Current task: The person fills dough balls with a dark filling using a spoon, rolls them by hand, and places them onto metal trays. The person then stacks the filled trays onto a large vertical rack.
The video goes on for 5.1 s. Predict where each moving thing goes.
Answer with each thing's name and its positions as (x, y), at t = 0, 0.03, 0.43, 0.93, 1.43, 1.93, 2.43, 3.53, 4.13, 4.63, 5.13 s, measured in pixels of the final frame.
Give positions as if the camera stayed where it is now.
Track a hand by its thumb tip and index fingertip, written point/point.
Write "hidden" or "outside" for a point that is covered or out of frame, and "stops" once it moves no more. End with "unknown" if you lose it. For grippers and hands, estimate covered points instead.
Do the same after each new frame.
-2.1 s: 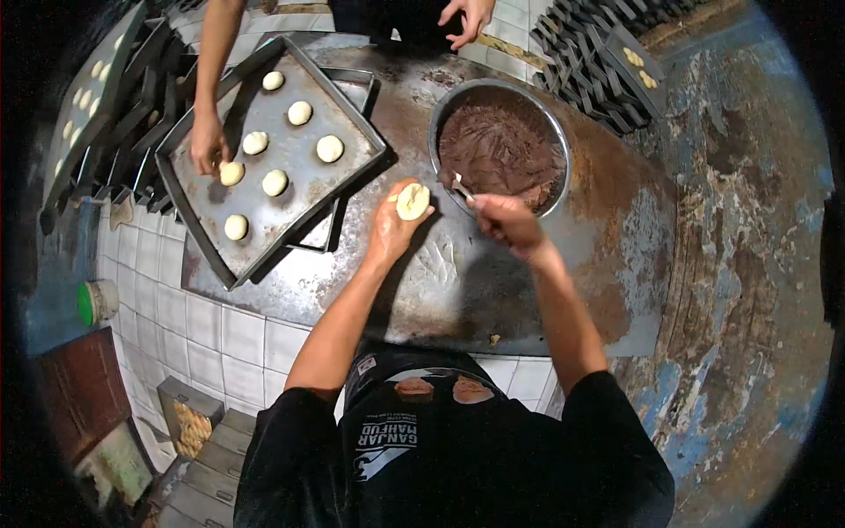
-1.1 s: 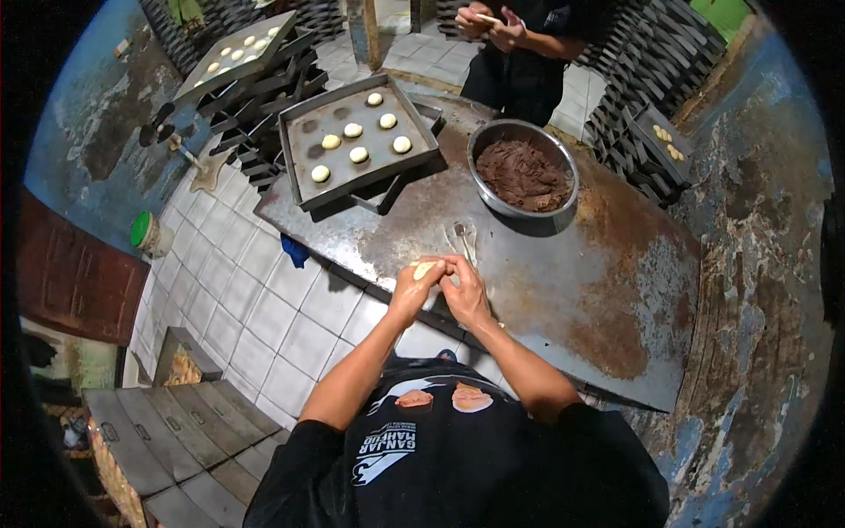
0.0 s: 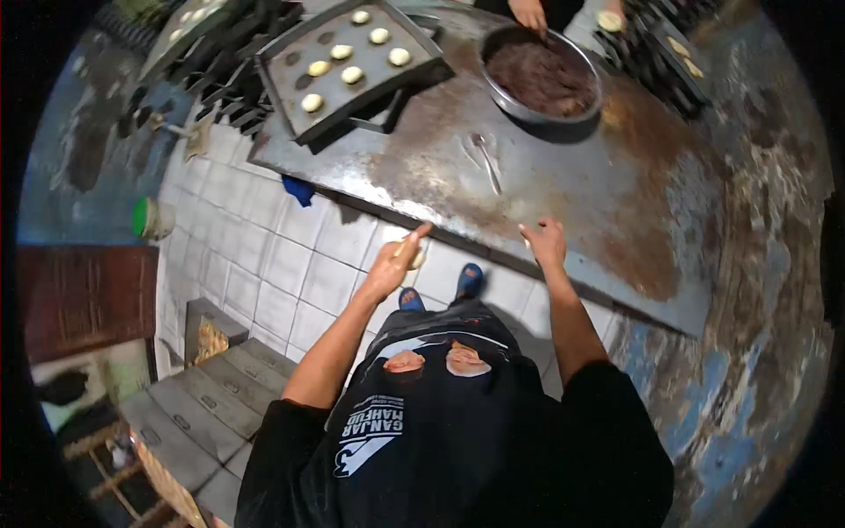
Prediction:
metal spoon: (486, 160) (486, 160) (486, 160) (486, 160) (486, 160) (486, 160) (486, 160) (486, 160) (486, 160) (480, 151) (531, 84)
pale dough ball: (413, 255) (414, 252) (389, 197) (314, 141) (295, 92) (283, 59) stops
pale dough ball: (318, 67) (318, 67) (318, 67) (318, 67) (318, 67) (319, 80) (413, 174) (510, 240) (506, 196) (450, 185) (457, 79)
left hand: (411, 241)/(421, 242) (413, 232)/(423, 227) (409, 188)/(416, 182) (289, 124)/(305, 122) (245, 212)/(249, 213) (274, 139)/(278, 135) (402, 152)/(415, 169) (517, 256)/(519, 241) (489, 163)/(499, 185) (459, 204)/(459, 182) (469, 102)/(463, 83)
right hand: (524, 230)/(533, 222) (521, 220)/(531, 210) (399, 180)/(393, 161) (299, 119)/(296, 137) (285, 73)/(286, 57) (323, 85)/(326, 79) (413, 183)/(416, 172) (534, 249)/(538, 231) (504, 199)/(505, 189) (481, 173)/(483, 170) (531, 91)/(534, 99)

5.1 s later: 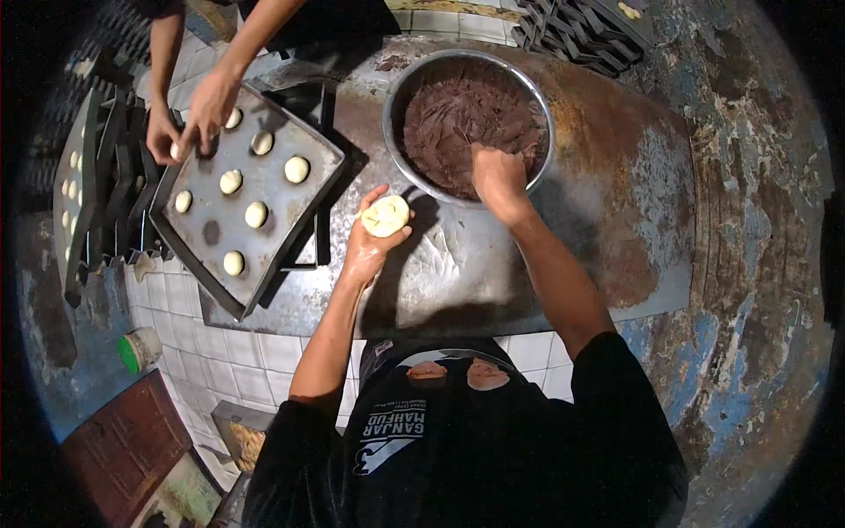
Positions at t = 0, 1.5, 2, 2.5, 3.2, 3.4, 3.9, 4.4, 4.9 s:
metal spoon: (471, 145) (428, 259) stops
square metal baking tray: (244, 195) (244, 195) (244, 195) (244, 195) (244, 195) (244, 195) (244, 195) (236, 195) (236, 307)
pale dough ball: (385, 215) (427, 346) (455, 383) (442, 367) (310, 333) (243, 302) (213, 274) (189, 249) (189, 249)
left hand: (409, 229)/(392, 194) (451, 338)/(449, 321) (467, 370)/(462, 359) (432, 352)/(437, 327) (280, 320)/(298, 283) (223, 297)/(231, 277) (240, 345)/(236, 336) (259, 294)/(256, 283) (274, 446)/(265, 436)
right hand: (474, 161)/(479, 165) (455, 332)/(450, 318) (464, 382)/(459, 380) (492, 294)/(506, 275) (307, 324)/(301, 311) (232, 279)/(239, 285) (211, 234)/(203, 213) (157, 202)/(165, 170) (414, 209)/(400, 198)

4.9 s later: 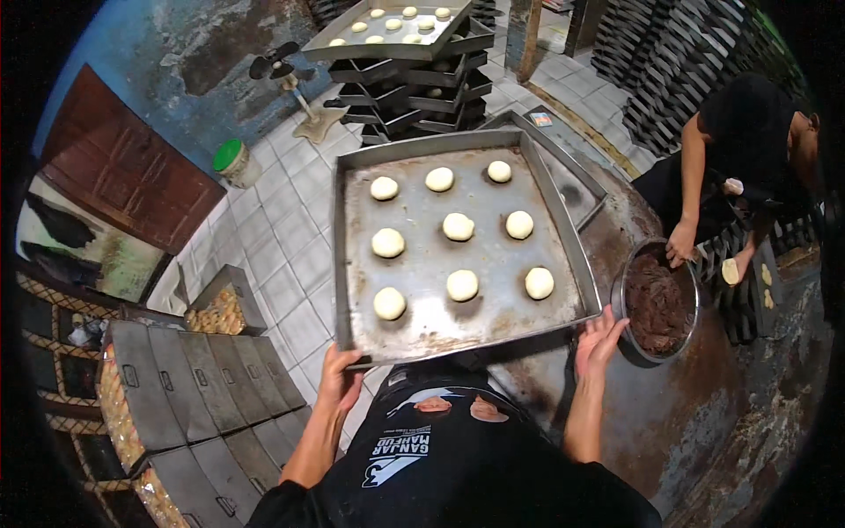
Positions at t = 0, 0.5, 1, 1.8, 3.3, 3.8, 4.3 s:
metal spoon: (574, 353) (574, 353) (574, 353) (574, 353) (652, 324) (595, 335) hidden
square metal baking tray: (458, 244) (389, 46) (374, 27) (388, 12) stops
square metal baking tray: (528, 191) (504, 189) (506, 189) (510, 197) stops
pale dough ball: hidden (548, 212) (548, 212) (503, 296) (593, 297) (572, 310) (537, 364)
left hand: (359, 350)/(357, 335) (307, 123)/(308, 119) (343, 43)/(351, 51) (510, 270)/(515, 287) (606, 313)/(611, 295) (573, 315)/(577, 299) (553, 386)/(549, 362)
right hand: (615, 314)/(605, 303) (473, 247)/(473, 242) (478, 252)/(475, 254) (508, 287)/(517, 286) (644, 335)/(641, 336) (591, 365)/(594, 355) (558, 385)/(569, 363)

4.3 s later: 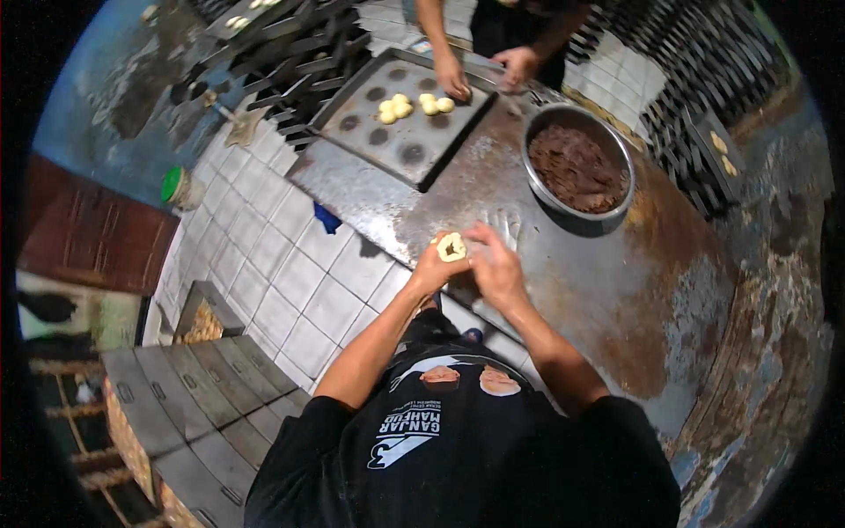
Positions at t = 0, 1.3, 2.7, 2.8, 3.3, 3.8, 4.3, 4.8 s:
pale dough ball: (452, 247) (366, 319) (392, 159) (410, 147) stops
pale dough ball: (430, 107) (430, 107) (430, 107) (430, 107) (430, 107) (422, 121) (431, 251) (441, 266)
left hand: (470, 262)/(460, 239) (376, 320)/(377, 306) (373, 159)/(378, 161) (367, 159)/(365, 156) (329, 163)/(334, 161) (393, 159)/(403, 162) (429, 231)/(438, 247) (445, 282)/(451, 255)
right hand: (468, 253)/(470, 226) (355, 327)/(353, 321) (393, 153)/(397, 156) (402, 150)/(413, 145) (440, 125)/(445, 129) (435, 137)/(442, 133) (433, 260)/(436, 251) (483, 248)/(487, 244)

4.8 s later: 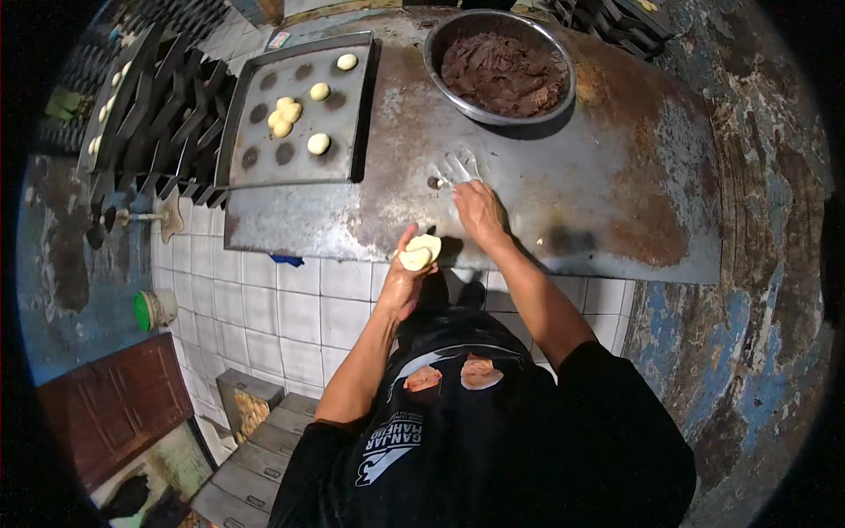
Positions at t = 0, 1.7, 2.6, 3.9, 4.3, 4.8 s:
pale dough ball: (420, 252) (414, 208) (416, 246) (388, 242) (318, 215) (244, 157)
left hand: (432, 263)/(422, 232) (434, 216)/(423, 203) (421, 236)/(423, 228) (354, 220)/(384, 192) (309, 201)/(333, 181) (220, 240)/(232, 234)
right hand: (450, 205)/(452, 199) (440, 220)/(421, 196) (435, 229)/(441, 187) (358, 248)/(371, 241) (297, 216)/(304, 208) (242, 162)/(247, 152)

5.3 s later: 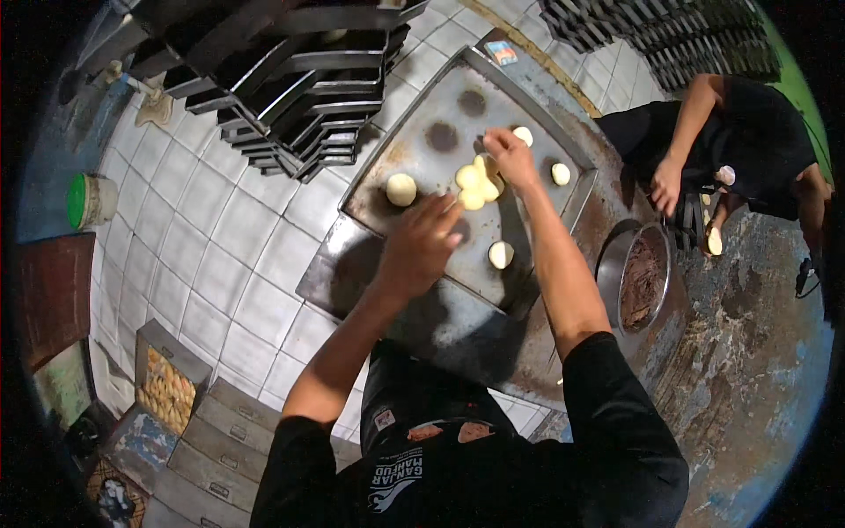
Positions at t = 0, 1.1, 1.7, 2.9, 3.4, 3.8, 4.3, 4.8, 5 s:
metal spoon: (566, 349) (566, 349) (587, 330) hidden (559, 322) (559, 322) (559, 322) hidden hidden
pale dough ball: (485, 165) (560, 403) (591, 347) (578, 364) (580, 411) (545, 413) (481, 291) (474, 255) (471, 240)
left hand: (459, 240)/(463, 208) (531, 387)/(524, 373) (581, 353)/(589, 327) (568, 368)/(573, 343) (588, 402)/(584, 386) (549, 397)/(544, 377) (470, 292)/(446, 267) (409, 286)/(404, 260) (427, 286)/(425, 261)
right hand: (477, 148)/(476, 146) (550, 398)/(553, 384) (586, 339)/(586, 332) (580, 362)/(587, 343) (574, 401)/(584, 387) (558, 412)/(568, 398) (476, 273)/(473, 261) (451, 221)/(450, 200) (496, 181)/(502, 177)

